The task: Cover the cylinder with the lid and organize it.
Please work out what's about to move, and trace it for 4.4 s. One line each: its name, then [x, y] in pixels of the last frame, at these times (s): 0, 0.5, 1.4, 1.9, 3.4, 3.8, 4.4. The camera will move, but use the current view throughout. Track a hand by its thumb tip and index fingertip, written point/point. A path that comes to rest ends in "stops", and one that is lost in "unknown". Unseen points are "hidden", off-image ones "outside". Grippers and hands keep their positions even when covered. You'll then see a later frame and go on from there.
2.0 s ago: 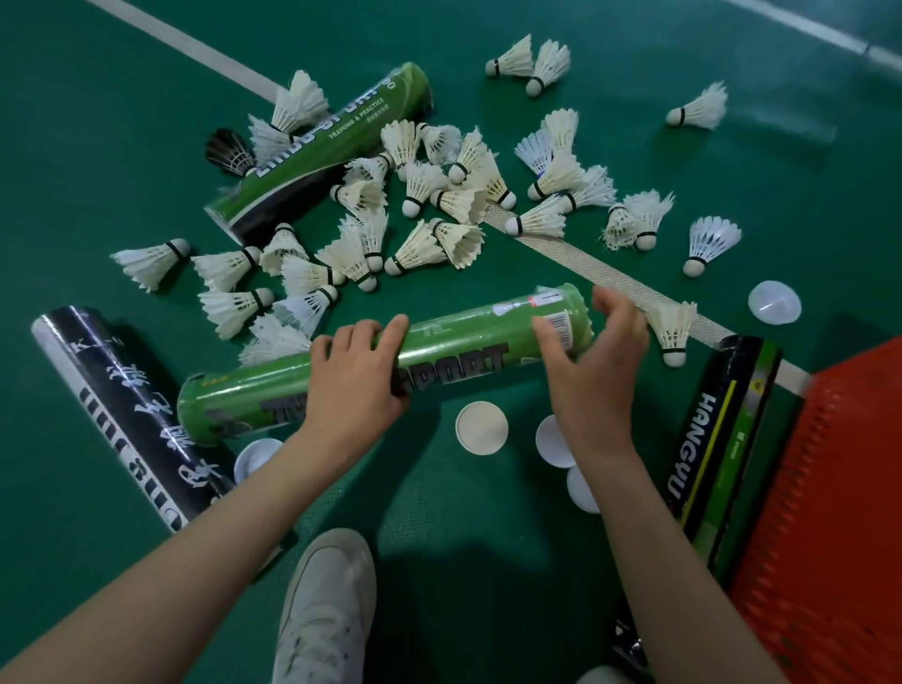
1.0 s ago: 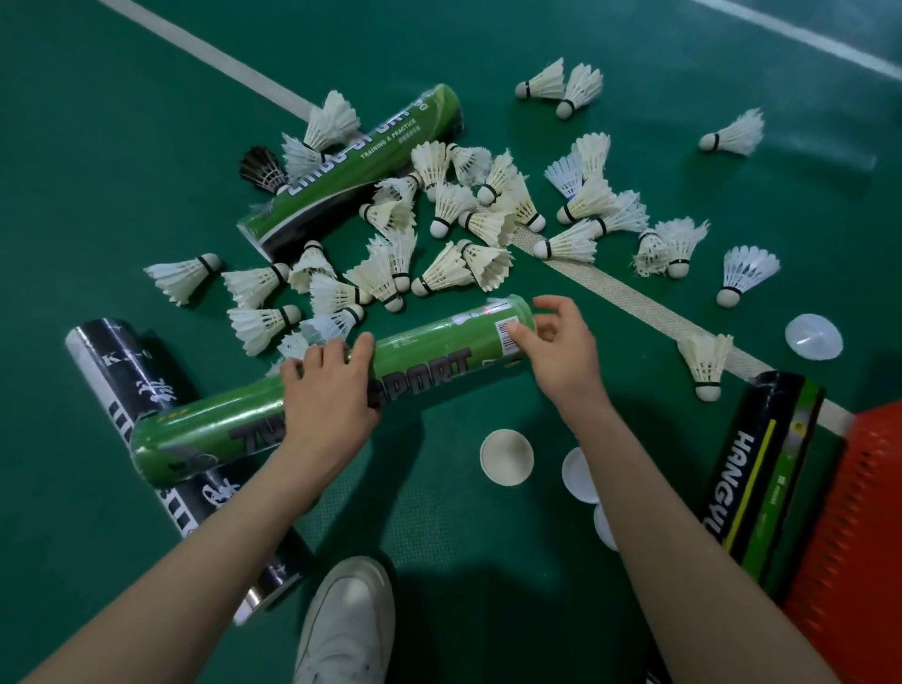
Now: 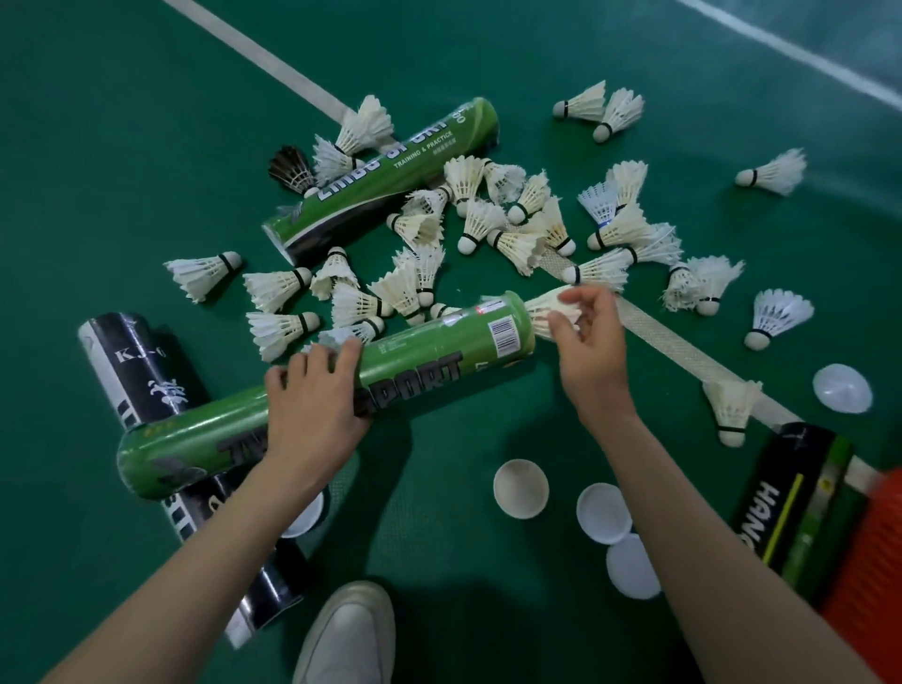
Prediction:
green shuttlecock tube: [330, 395] [383, 427] [405, 440] [376, 462] [359, 457] [374, 455] [406, 442]
white feather shuttlecock: [552, 313] [619, 379] hidden hidden hidden hidden hidden
cream round lid: [520, 488] [520, 488] [520, 488] [516, 487] [547, 461] [583, 432] hidden
left hand: [368, 412]/[355, 340] [403, 459]/[398, 374] [436, 455]/[441, 381] [447, 475]/[411, 388] [421, 465]/[406, 384] [431, 469]/[417, 383] [444, 467]/[440, 380]
right hand: [554, 315]/[559, 299] [576, 380]/[613, 322] [593, 394]/[608, 371] [496, 515]/[516, 448] [563, 431]/[576, 414] [570, 428]/[593, 398] [585, 386]/[598, 347]

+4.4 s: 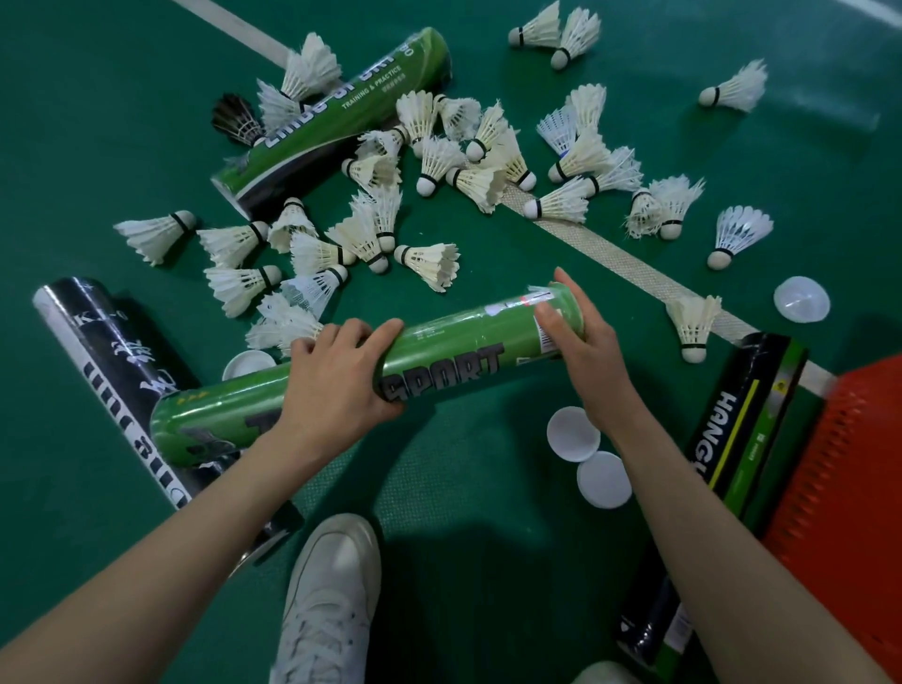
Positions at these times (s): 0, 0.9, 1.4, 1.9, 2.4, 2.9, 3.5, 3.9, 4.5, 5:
green shuttlecock tube: [369, 375] [365, 368] [391, 368] [442, 347] [505, 320] [492, 311] [488, 250] [495, 238] [485, 262] [485, 283]
white feather shuttlecock: hidden hidden hidden hidden hidden [375, 409] [390, 282] [376, 260] [216, 322] [387, 353]
white plastic lid: [259, 444] [259, 444] [259, 444] [259, 444] [259, 444] [259, 444] [259, 444] [259, 444] [259, 444] [276, 411]
left hand: [410, 397]/[399, 314] [404, 395]/[399, 317] [435, 391]/[423, 309] [467, 389]/[432, 303] [457, 434]/[441, 336] [445, 349]/[432, 305] [396, 301]/[349, 253] [379, 284]/[369, 253] [218, 339]/[250, 349] [306, 440]/[294, 390]
right hand: [539, 305]/[553, 268] [569, 280]/[556, 323] [588, 268]/[572, 259] [568, 248]/[597, 242] [554, 272]/[538, 287] [482, 330]/[478, 260] [463, 302]/[479, 219] [458, 287]/[479, 204] [445, 313]/[452, 238] [446, 344]/[443, 269]

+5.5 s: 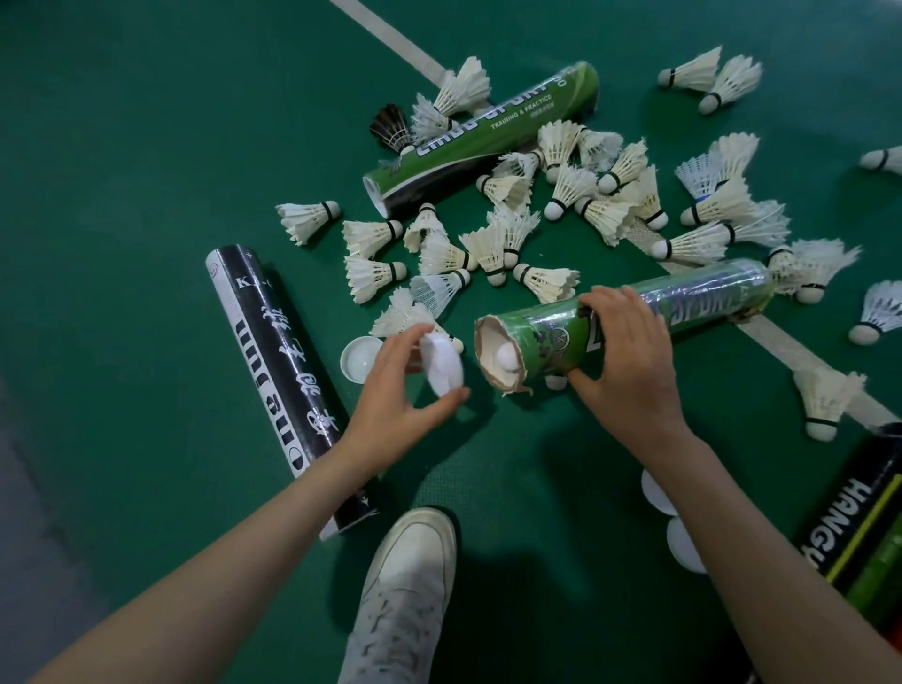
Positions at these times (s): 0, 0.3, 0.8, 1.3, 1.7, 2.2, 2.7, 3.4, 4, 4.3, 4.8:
green shuttlecock tube: [623, 322] [626, 311] [629, 308] [625, 307] [629, 315] [631, 318] [634, 312] [636, 310] [657, 294] [649, 300] [608, 330]
white plastic lid: [441, 364] [493, 331] [504, 327] [494, 328] [495, 344] [512, 349] [514, 343] [520, 344] [548, 318] [538, 332] [447, 384]
left hand: [469, 392]/[436, 329] [530, 367]/[482, 285] [540, 375]/[504, 279] [511, 324]/[498, 271] [512, 338]/[514, 295] [500, 299]/[527, 310] [503, 288]/[520, 305] [506, 305]/[527, 306] [526, 308]/[532, 283] [514, 313]/[528, 307] [483, 363]/[467, 352]
right hand: [564, 374]/[584, 300] [564, 352]/[588, 283] [566, 352]/[592, 280] [554, 352]/[563, 275] [503, 361]/[539, 282] [522, 367]/[556, 298] [526, 355]/[552, 293] [534, 318]/[556, 293] [534, 345]/[588, 275] [533, 361]/[575, 286] [627, 319]/[680, 315]

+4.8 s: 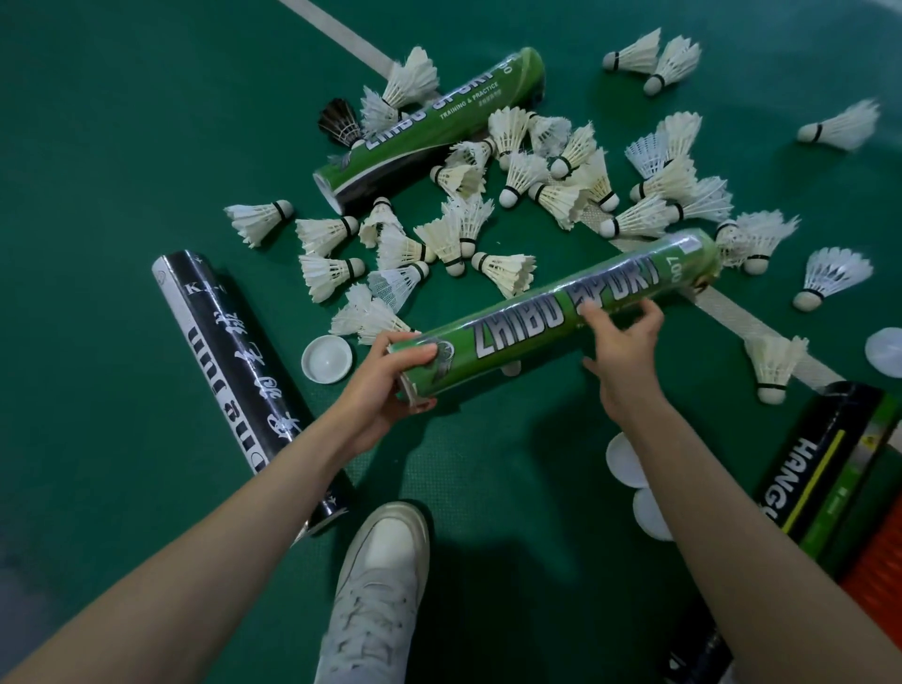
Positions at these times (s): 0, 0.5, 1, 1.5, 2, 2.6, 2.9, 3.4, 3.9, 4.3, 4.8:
green shuttlecock tube: [561, 312] [559, 320] [592, 314] [537, 350] [536, 360] [661, 306] [640, 336] [575, 409] [538, 449] [529, 491] [604, 290]
cream round lid: hidden [687, 287] [687, 287] [685, 292] [731, 267] [871, 132] [777, 172] [616, 244] [579, 288] [581, 299] [730, 84]
left hand: [439, 353]/[424, 344] [529, 395]/[506, 327] [610, 358]/[573, 294] [573, 365]/[536, 298] [555, 389]/[544, 321] [623, 390]/[606, 284] [680, 358]/[663, 257] [604, 240]/[637, 187] [594, 311]/[621, 220] [618, 290]/[613, 235] [649, 321]/[602, 252]
right hand: [580, 300]/[632, 293] [582, 273]/[637, 266] [633, 223]/[623, 227] [656, 328]/[668, 299] [736, 259]/[728, 264] [820, 125]/[860, 24] [740, 189]/[761, 21] [702, 82]/outside [630, 132]/[587, 148] [665, 138]/[612, 194] [830, 5]/[726, 89]

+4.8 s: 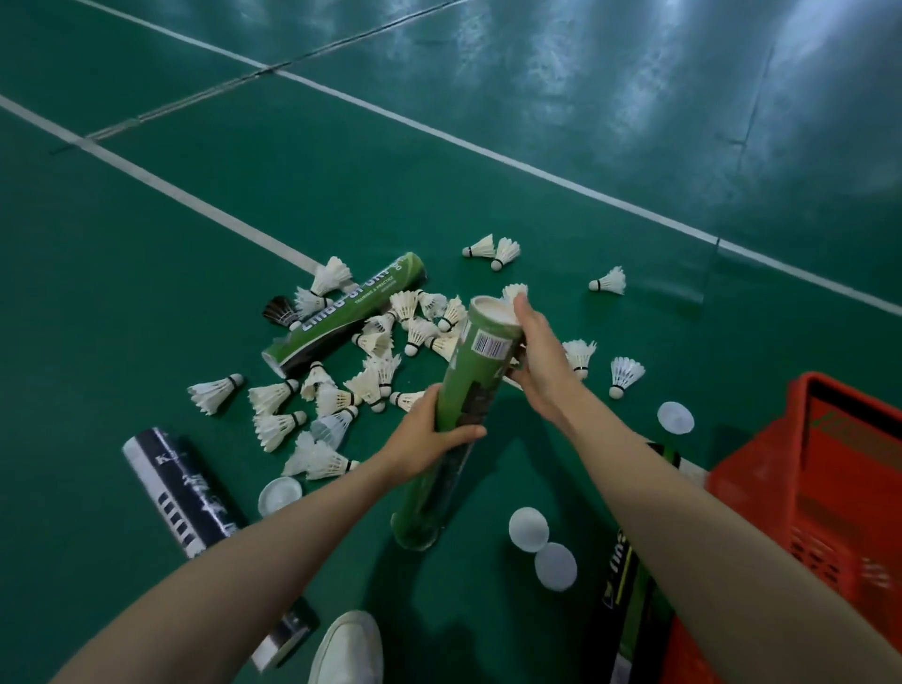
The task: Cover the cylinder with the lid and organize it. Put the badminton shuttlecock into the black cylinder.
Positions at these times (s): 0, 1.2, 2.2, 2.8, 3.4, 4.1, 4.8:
green shuttlecock tube: [455, 420] [444, 511] stops
black and green Hangyu tube: [634, 571] [634, 571] [469, 383] [402, 377] [422, 448] [404, 491] [481, 442]
left hand: [488, 431]/[460, 393] [528, 533]/[529, 500] [467, 368]/[484, 392] [422, 407]/[422, 405] [404, 494]/[398, 437] [442, 513]/[421, 455] [521, 464]/[497, 413]
right hand: [513, 294]/[496, 312] [609, 518]/[667, 498] [490, 370]/[478, 374] [407, 377]/[409, 394] [497, 378]/[518, 381] [506, 532]/[529, 496] [640, 437]/[659, 416]

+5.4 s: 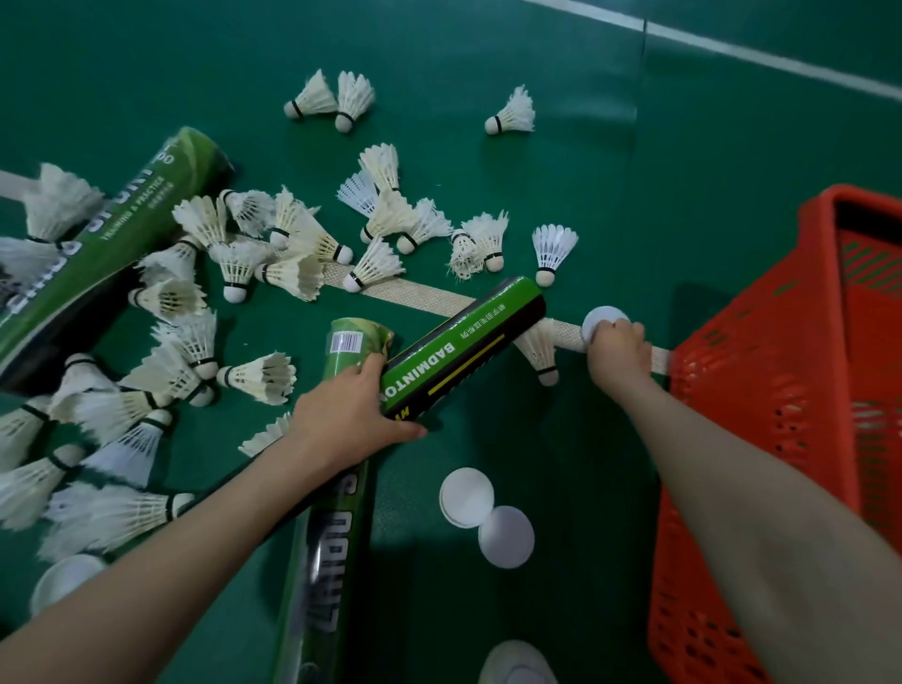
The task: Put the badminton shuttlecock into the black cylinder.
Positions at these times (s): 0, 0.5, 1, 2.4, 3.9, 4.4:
black and green Hangyu tube: [366, 409] [283, 451] [222, 533] [222, 476] [2, 625] [20, 659]
translucent plastic lid: [605, 323] [452, 290] [341, 398] outside outside outside
white feather shuttlecock: [261, 378] [261, 378] [261, 378] [261, 378] [268, 341] hidden
left hand: [431, 425]/[388, 363] [344, 465]/[296, 384] [289, 551]/[232, 458] [271, 460]/[245, 428] [123, 557]/[40, 499] [132, 606]/[50, 541]
right hand: [601, 346]/[603, 332] [473, 277]/[476, 285] [386, 330]/[394, 281] [308, 324]/[361, 296] [264, 347]/[260, 338] [226, 391]/[217, 386]

